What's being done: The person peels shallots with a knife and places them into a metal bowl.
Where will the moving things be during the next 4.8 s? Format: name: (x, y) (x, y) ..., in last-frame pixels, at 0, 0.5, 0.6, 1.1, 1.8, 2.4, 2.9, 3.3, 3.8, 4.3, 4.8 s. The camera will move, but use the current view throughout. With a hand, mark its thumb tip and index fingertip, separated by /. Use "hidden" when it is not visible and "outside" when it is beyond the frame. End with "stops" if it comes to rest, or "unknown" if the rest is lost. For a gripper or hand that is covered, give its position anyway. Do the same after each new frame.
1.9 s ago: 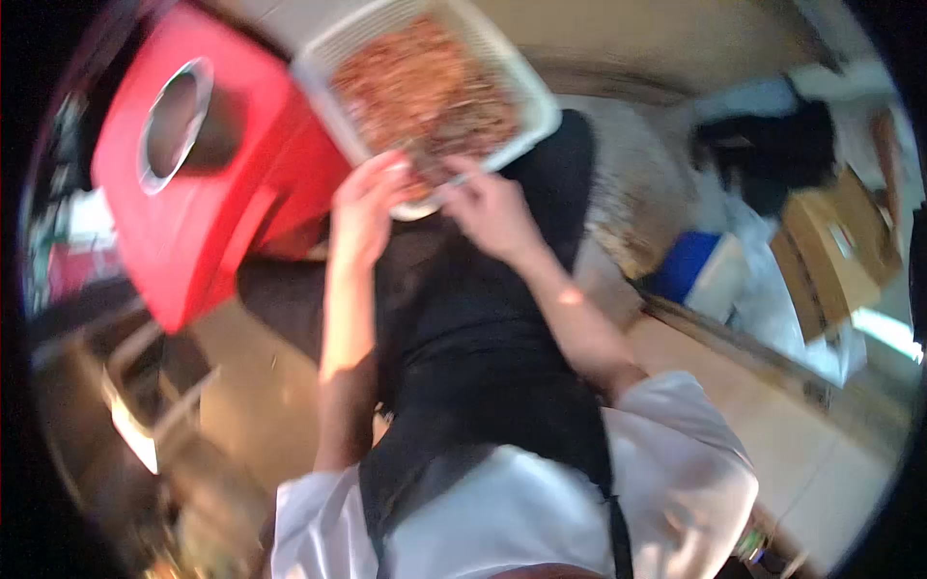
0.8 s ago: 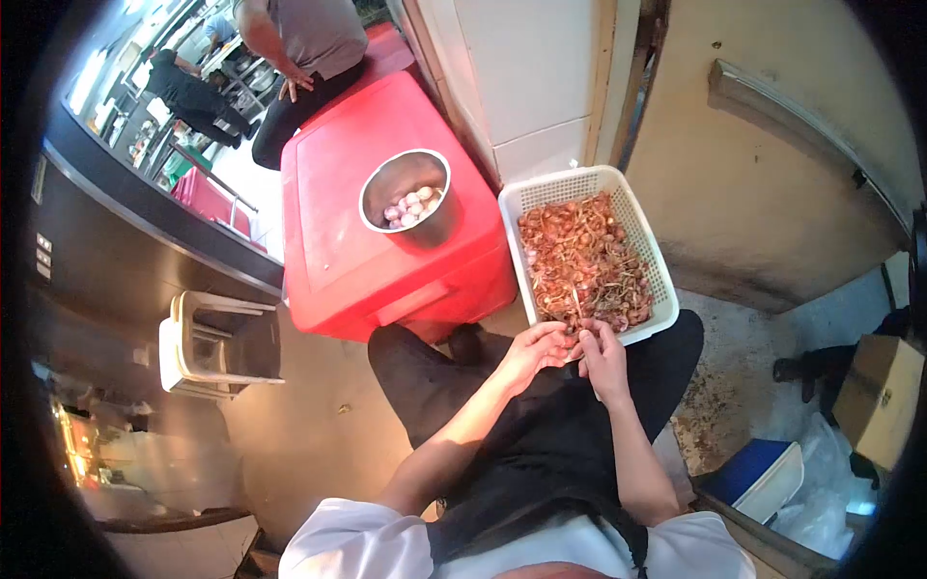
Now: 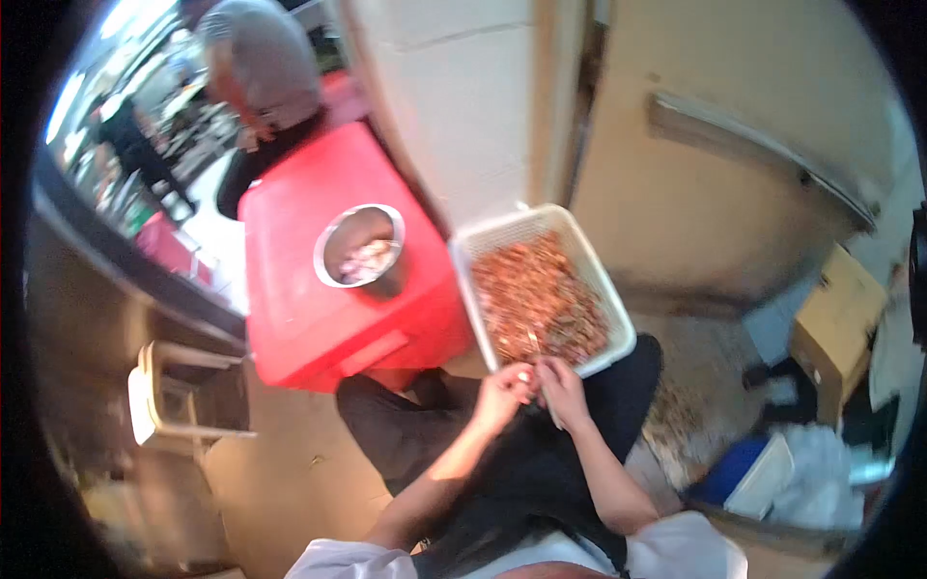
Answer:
small knife with white handle: (545, 376) (538, 347) (551, 348) (576, 355) (580, 371) (578, 366) (569, 366) (562, 362) (561, 364) (561, 356) (557, 357)
right hand: (540, 368)/(535, 362) (538, 359)/(533, 356) (546, 349)/(541, 352) (576, 359)/(574, 357) (584, 356)/(573, 360) (581, 355)/(572, 358) (569, 356)/(557, 356) (551, 359)/(559, 337) (544, 368)/(554, 363) (544, 358)/(550, 356) (540, 352)/(542, 344)

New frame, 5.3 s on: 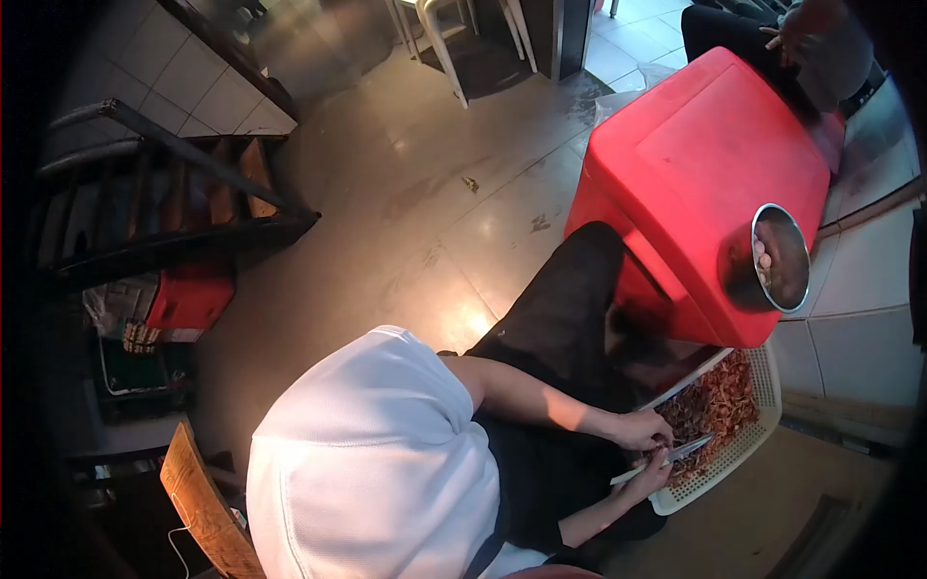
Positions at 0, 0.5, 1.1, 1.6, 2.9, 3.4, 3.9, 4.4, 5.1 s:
small knife with white handle: (662, 460) (659, 467) (662, 443) (672, 428) (666, 436) (661, 449) stops
small shallot: hidden hidden (672, 424) (662, 424) (660, 432) stops
left hand: (657, 447)/(666, 447) (669, 429)/(676, 431) (670, 423)/(679, 418) (668, 422)/(674, 419) (667, 430)/(670, 432) (666, 431)/(670, 435) (667, 429)/(664, 439) stops
right hand: (666, 448)/(664, 442) (680, 459)/(671, 453) (672, 443)/(674, 432) (660, 442)/(674, 434) (655, 450)/(673, 441) (657, 455)/(671, 446) stops

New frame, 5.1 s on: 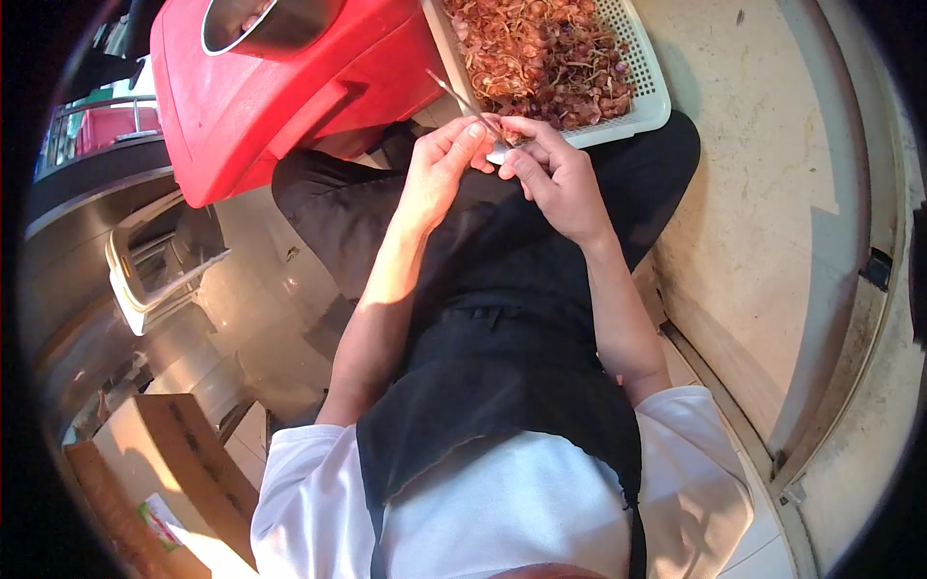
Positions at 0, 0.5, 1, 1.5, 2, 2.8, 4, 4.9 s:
small knife with white handle: (491, 130) (503, 136) (506, 124) (508, 123) (499, 133) (506, 123) (526, 118) (494, 130)
left hand: (478, 128)/(498, 124) (480, 127)/(501, 132) (482, 126)/(496, 123) (484, 129)/(497, 115) (480, 130)/(490, 122) (489, 137)/(494, 122) (494, 139)/(498, 119) (485, 134)/(486, 116)
right hand: (513, 151)/(504, 125) (514, 150)/(504, 131) (519, 143)/(506, 133) (520, 141)/(509, 130) (509, 152)/(503, 126) (518, 147)/(508, 127) (540, 136)/(528, 117) (512, 158)/(511, 120)

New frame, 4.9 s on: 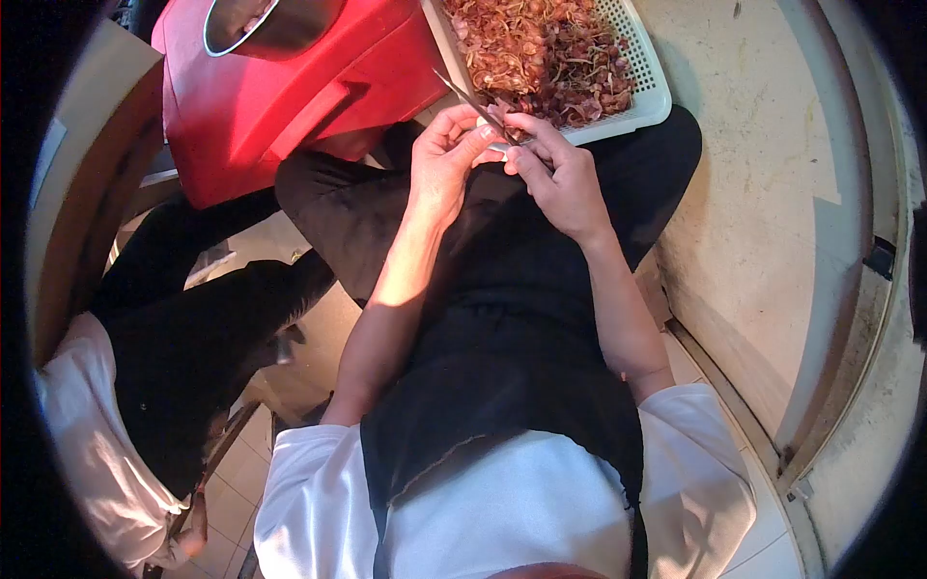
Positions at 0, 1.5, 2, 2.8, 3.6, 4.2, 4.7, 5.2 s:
small knife with white handle: (495, 124) (499, 122) (520, 130) (519, 127) (511, 133) (549, 154) (613, 133) (620, 126)
small shallot: (491, 130) (501, 130) (501, 131) (503, 131) (499, 136) (490, 141) outside hidden
left hand: (487, 128)/(487, 111) (496, 134)/(497, 115) (497, 136)/(499, 118) (499, 135)/(499, 117) (503, 147)/(490, 117) (489, 143)/(495, 123) outside (571, 117)/(585, 102)
right hand: (514, 152)/(512, 115) (521, 150)/(520, 117) (529, 144)/(521, 124) (528, 143)/(520, 119) (522, 156)/(520, 121) (556, 138)/(543, 121) (622, 127)/(615, 111) (630, 122)/(622, 108)

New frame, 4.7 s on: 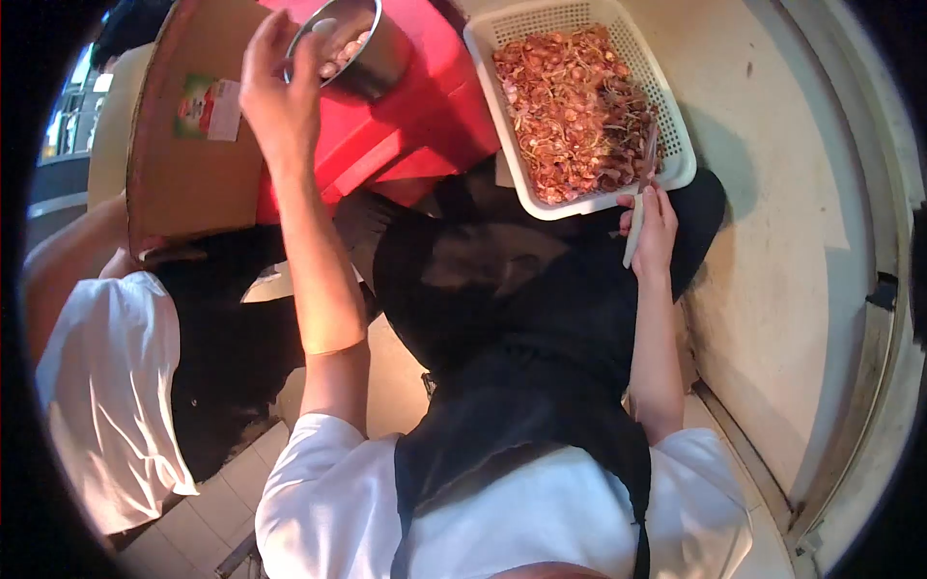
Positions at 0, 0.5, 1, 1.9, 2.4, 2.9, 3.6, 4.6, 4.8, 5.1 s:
small knife with white handle: (642, 195) (648, 189) (650, 184) (648, 184) (646, 183) (598, 164) (627, 178) (587, 174) (586, 176) (594, 173)
small shallot: hidden hidden hidden (564, 136) (557, 149) (570, 161) (575, 163) (577, 168) (575, 168) (581, 176)
left hand: (310, 32)/(287, 14) (605, 181)/(617, 166) (593, 153)/(591, 140) (573, 139)/(576, 130) (558, 126)/(575, 136) (564, 149)/(578, 156) (578, 167)/(578, 150) (575, 165)/(576, 155) (574, 167)/(574, 155) (583, 184)/(580, 164)
right hand: (649, 189)/(644, 175) (657, 185)/(651, 172) (658, 185)/(648, 172) (656, 184)/(646, 174) (651, 184)/(646, 171) (580, 173)/(587, 155) (629, 172)/(621, 171) (590, 187)/(586, 179) (588, 187)/(586, 180) (597, 176)/(586, 179)

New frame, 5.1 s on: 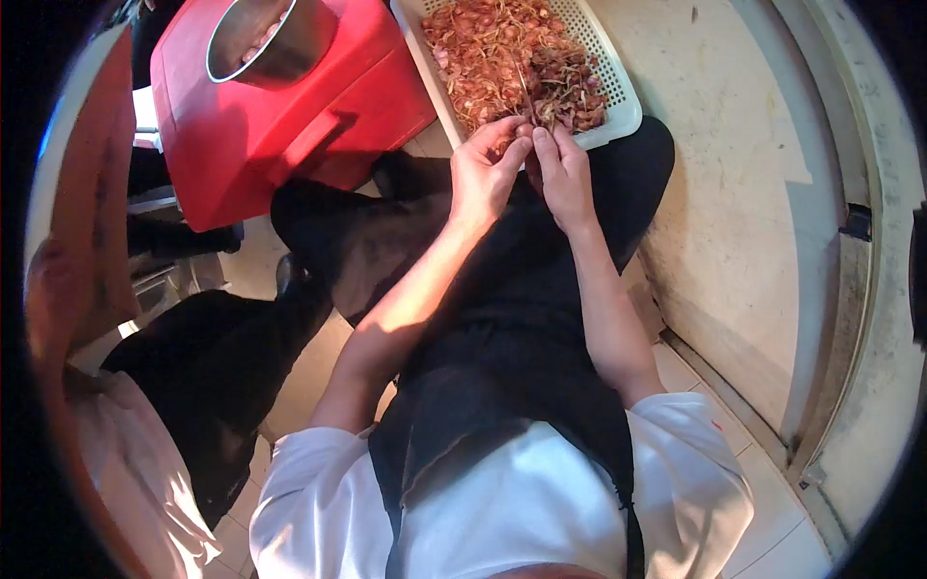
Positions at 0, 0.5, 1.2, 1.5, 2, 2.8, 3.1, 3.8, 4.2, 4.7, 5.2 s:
small knife with white handle: (536, 127) (536, 134) (516, 129) (530, 132) (532, 154) (505, 130) (506, 135) (501, 128) (494, 134) (500, 132) (507, 134)
small shallot: (521, 132) (505, 127) (500, 124) (508, 126) (504, 129) (497, 137) (492, 130) (493, 129) (488, 136) (490, 137) (493, 126)
left hand: (524, 140)/(519, 120) (498, 126)/(509, 112) (498, 124)/(499, 114) (502, 130)/(506, 117) (492, 126)/(502, 115) (496, 132)/(503, 124) (491, 127)/(497, 119) (493, 133)/(494, 121) (485, 134)/(486, 120) (482, 140)/(487, 120) (482, 128)/(493, 116)
right hand: (539, 130)/(528, 135) (543, 122)/(529, 132) (524, 137)/(521, 135) (533, 134)/(525, 136) (534, 140)/(533, 125) (513, 145)/(519, 125) (516, 152)/(521, 124) (506, 140)/(506, 132) (501, 145)/(504, 134) (507, 140)/(503, 138) (514, 133)/(505, 134)

